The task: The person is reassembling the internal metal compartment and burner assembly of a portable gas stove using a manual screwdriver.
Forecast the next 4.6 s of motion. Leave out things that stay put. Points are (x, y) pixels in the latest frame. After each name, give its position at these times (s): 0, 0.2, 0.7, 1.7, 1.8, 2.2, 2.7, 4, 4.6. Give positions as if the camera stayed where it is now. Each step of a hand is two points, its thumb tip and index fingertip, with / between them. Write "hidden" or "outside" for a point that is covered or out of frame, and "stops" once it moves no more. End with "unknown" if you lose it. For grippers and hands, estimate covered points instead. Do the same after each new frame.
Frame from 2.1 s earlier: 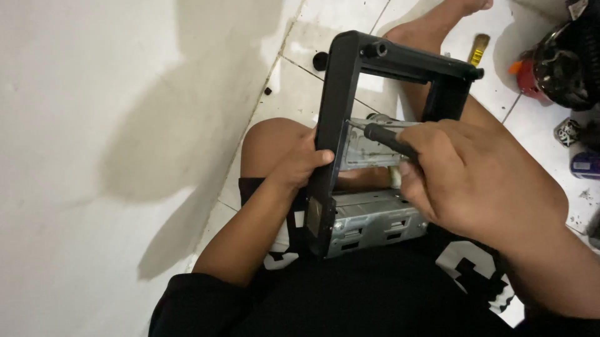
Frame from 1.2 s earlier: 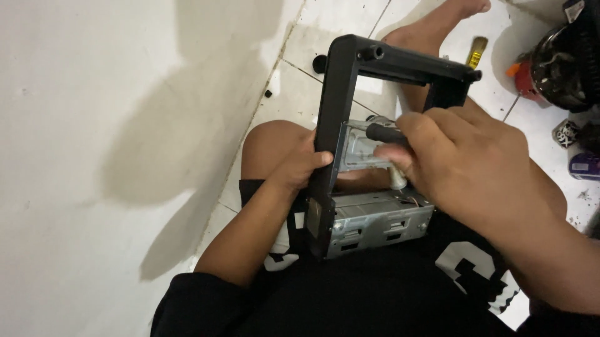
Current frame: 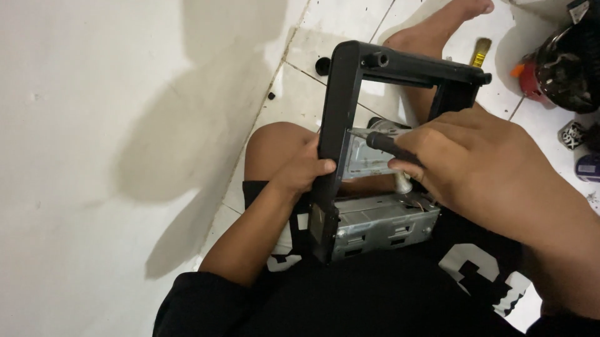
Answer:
black portable gas stove frame: (386, 157) (385, 157) (381, 151) (375, 149) (379, 151) (368, 150) (373, 152) (394, 131) (364, 137)
black-handled screwdriver: (386, 144) (383, 141) (570, 120) (579, 128) (580, 128) (583, 131) hidden (484, 124) (457, 127)
left hand: (332, 167)/(343, 133) (332, 165)/(344, 137) (325, 160)/(337, 134) (321, 156)/(329, 113) (312, 156)/(336, 123) (309, 163)/(319, 114) (315, 158)/(330, 113) (394, 121)/(371, 85) (455, 159)/(434, 128)
right hand: (399, 168)/(408, 145) (391, 161)/(408, 144) (587, 156)/(575, 162) (530, 134)/(528, 119) (526, 129)/(526, 122) (531, 118)/(530, 119) (527, 125)/(524, 117) (475, 108)/(466, 113) (449, 115)/(442, 117)

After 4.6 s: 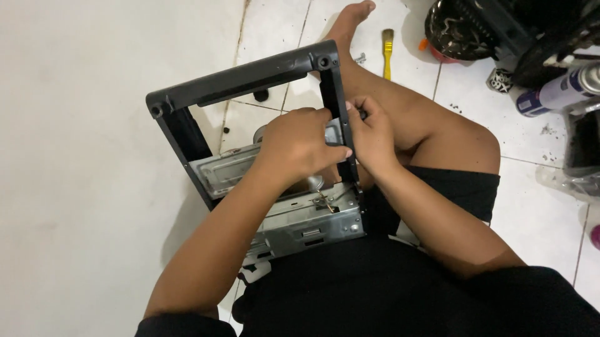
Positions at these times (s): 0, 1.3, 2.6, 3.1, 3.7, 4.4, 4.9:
black-handled screwdriver: (362, 113) (357, 116) (359, 121) (359, 122) (393, 135) (377, 138) (374, 131)
left hand: (340, 154)/(324, 128) (341, 150)/(327, 142) (329, 140)/(334, 124) (329, 141)/(335, 119) (330, 142)/(334, 120) (328, 142)/(333, 122) (330, 143)/(337, 124)
right hand: (348, 105)/(346, 108) (346, 109)/(341, 114) (347, 112)/(341, 118) (347, 113)/(341, 119) (360, 129)/(366, 119) (352, 135)/(352, 130) (349, 128)/(355, 126)

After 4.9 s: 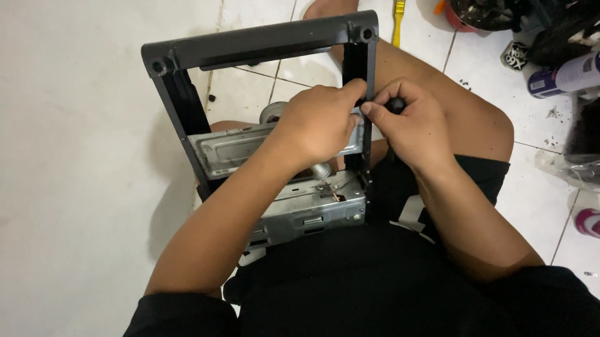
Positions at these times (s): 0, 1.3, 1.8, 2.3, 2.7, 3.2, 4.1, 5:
black-handled screwdriver: (396, 107) (401, 122) (395, 133) (405, 125) (408, 123) (403, 118) (407, 112) (405, 111)
right hand: (369, 102)/(374, 100) (370, 111)/(375, 108) (375, 112)/(371, 113) (376, 118)/(380, 110) (374, 117)/(382, 110) (373, 112)/(375, 106) (377, 114)/(381, 107) (377, 112)/(381, 106)

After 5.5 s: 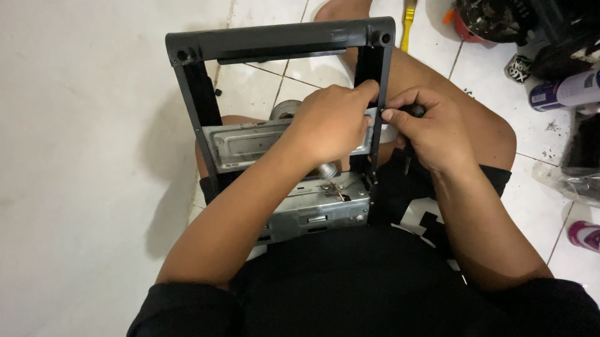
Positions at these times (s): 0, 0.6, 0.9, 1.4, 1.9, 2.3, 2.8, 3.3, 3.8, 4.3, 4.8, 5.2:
black-handled screwdriver: (413, 113) (410, 115) (410, 116) (408, 116) (413, 112) (412, 108) (416, 111) (416, 113) (459, 120) (454, 128) (445, 128) (441, 126)
left hand: (360, 119)/(368, 99) (359, 117)/(367, 99) (360, 117)/(368, 97) (362, 118)/(368, 101) (362, 117)/(368, 100) (363, 118)/(369, 99) (361, 122)/(369, 101) (359, 122)/(367, 102) (359, 118)/(363, 104) (369, 127)/(359, 113) (365, 126)/(356, 125) (367, 126)/(356, 123)
right hand: (382, 111)/(388, 106) (381, 111)/(388, 103) (379, 112)/(380, 104) (382, 109)/(386, 106) (381, 112)/(389, 108) (383, 109)/(389, 105) (382, 109)/(391, 105) (386, 113)/(392, 106) (461, 121)/(482, 89) (474, 137)/(517, 127) (462, 141)/(500, 127) (454, 137)/(492, 123)

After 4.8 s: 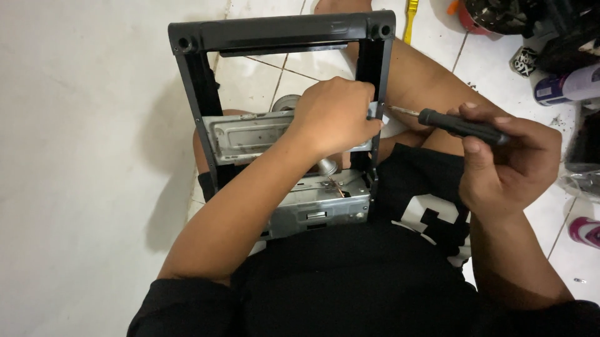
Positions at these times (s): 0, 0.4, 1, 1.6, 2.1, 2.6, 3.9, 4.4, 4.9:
black-handled screwdriver: (448, 123) (444, 120) (430, 118) (427, 120) (417, 118) (425, 116) (426, 115) (414, 115) (422, 114)
right hand: (465, 136)/(505, 122) (458, 132)/(497, 118) (432, 122)/(474, 119) (421, 138)/(455, 116) (440, 145)/(431, 122) (434, 126)/(463, 106) (446, 120)/(450, 111) (441, 135)/(423, 128) (462, 126)/(449, 113)

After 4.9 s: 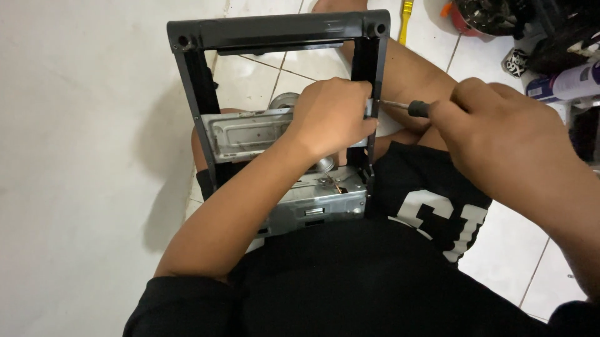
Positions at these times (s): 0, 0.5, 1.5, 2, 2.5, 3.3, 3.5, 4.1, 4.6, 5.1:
black-handled screwdriver: (421, 110) (406, 111) (405, 115) (409, 115) (412, 118) (411, 115) (423, 116) (411, 113) (420, 105) (387, 105)
right hand: (460, 121)/(447, 109) (432, 134)/(413, 115) (435, 143)/(430, 119) (431, 141)/(434, 117) (419, 139)/(452, 129) (423, 141)/(425, 115) (410, 130)/(445, 97) (423, 126)/(430, 105) (402, 123)/(413, 95) (369, 106)/(383, 105)

